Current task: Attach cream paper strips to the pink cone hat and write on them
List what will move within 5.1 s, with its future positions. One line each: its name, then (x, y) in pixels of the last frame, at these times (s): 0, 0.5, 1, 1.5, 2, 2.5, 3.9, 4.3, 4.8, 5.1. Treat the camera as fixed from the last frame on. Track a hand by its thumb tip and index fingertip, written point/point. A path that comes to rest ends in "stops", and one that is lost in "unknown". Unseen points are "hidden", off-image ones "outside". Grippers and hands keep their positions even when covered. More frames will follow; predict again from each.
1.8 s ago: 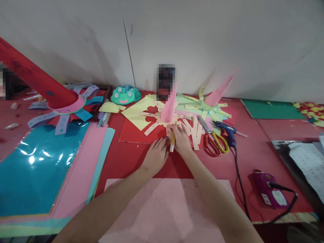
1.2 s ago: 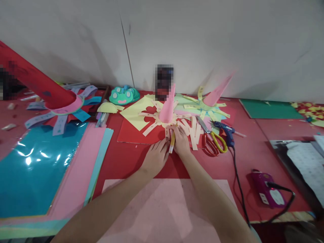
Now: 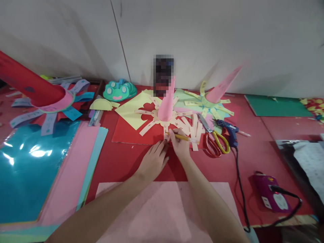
yellow marker pen: (183, 138) (186, 139) (171, 142) (182, 143) (187, 136) (182, 137) (182, 137) (182, 137) (182, 138) (185, 137)
right hand: (171, 131)/(171, 135) (175, 129)/(173, 130) (170, 133)/(166, 129) (176, 134)/(173, 130) (173, 130)/(175, 134) (170, 132)/(175, 139) (170, 131)/(174, 138) (171, 131)/(176, 139) (169, 132)/(174, 139) (172, 130)/(176, 138)

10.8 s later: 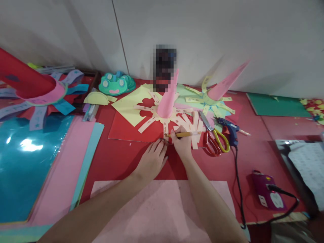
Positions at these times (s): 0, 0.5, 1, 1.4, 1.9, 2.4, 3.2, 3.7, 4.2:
pink cone hat with cream strips: (166, 107) (166, 107) (166, 107) (166, 107) (166, 107) (166, 107) (167, 101) (156, 82) hidden
yellow marker pen: (184, 134) (187, 134) (191, 133) (184, 134) (183, 134) (202, 138) (213, 138) (213, 139) (215, 137)
left hand: (166, 154)/(167, 144) (166, 154)/(167, 144) (166, 154)/(167, 144) (166, 154)/(167, 144) (165, 154)/(167, 143) (163, 147)/(165, 139) (169, 112)/(159, 94) (162, 95)/(151, 74) unknown
right hand: (172, 130)/(175, 136) (174, 128)/(178, 135) (178, 126)/(181, 133) (173, 129)/(176, 136) (173, 129)/(176, 136) (192, 125)/(191, 131) (203, 125)/(198, 125) (209, 125)/(205, 124) (216, 124)/(212, 124)

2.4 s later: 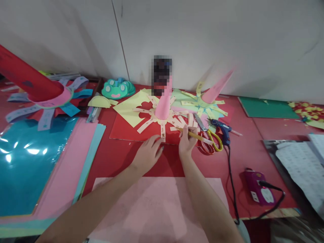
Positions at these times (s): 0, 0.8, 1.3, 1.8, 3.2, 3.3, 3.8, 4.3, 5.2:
pink cone hat with cream strips: (163, 109) (164, 104) (153, 87) hidden (158, 109) stops
yellow marker pen: (196, 136) (206, 137) (206, 138) (207, 135) (172, 140) (171, 141) (166, 139) (166, 141) (178, 134)
left hand: (161, 145)/(163, 138) (167, 114)/(156, 98) (159, 99)/(150, 80) unknown
right hand: (187, 125)/(186, 131) (197, 125)/(192, 125) (202, 125)/(199, 124) (207, 124)/(205, 124) (165, 131)/(161, 129) (165, 131)/(161, 128) (160, 133)/(161, 128) (160, 133)/(157, 130) (167, 130)/(168, 134)

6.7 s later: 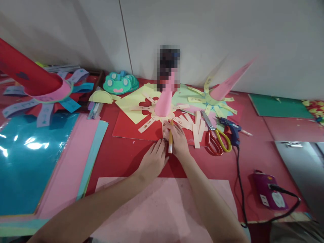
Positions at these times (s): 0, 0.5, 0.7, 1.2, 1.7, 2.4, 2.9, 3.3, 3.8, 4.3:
yellow marker pen: (171, 139) (187, 138) (188, 136) (186, 135) (179, 139) (173, 138) (173, 138) (173, 138) (187, 140) (182, 136)
right hand: (168, 131)/(163, 123) (179, 129)/(175, 123) (176, 128)/(173, 133) (173, 127)/(174, 134) (172, 128)/(169, 130) (168, 129)/(165, 125) (168, 129)/(165, 125) (168, 129)/(165, 125) (177, 129)/(172, 129) (170, 129)/(174, 137)

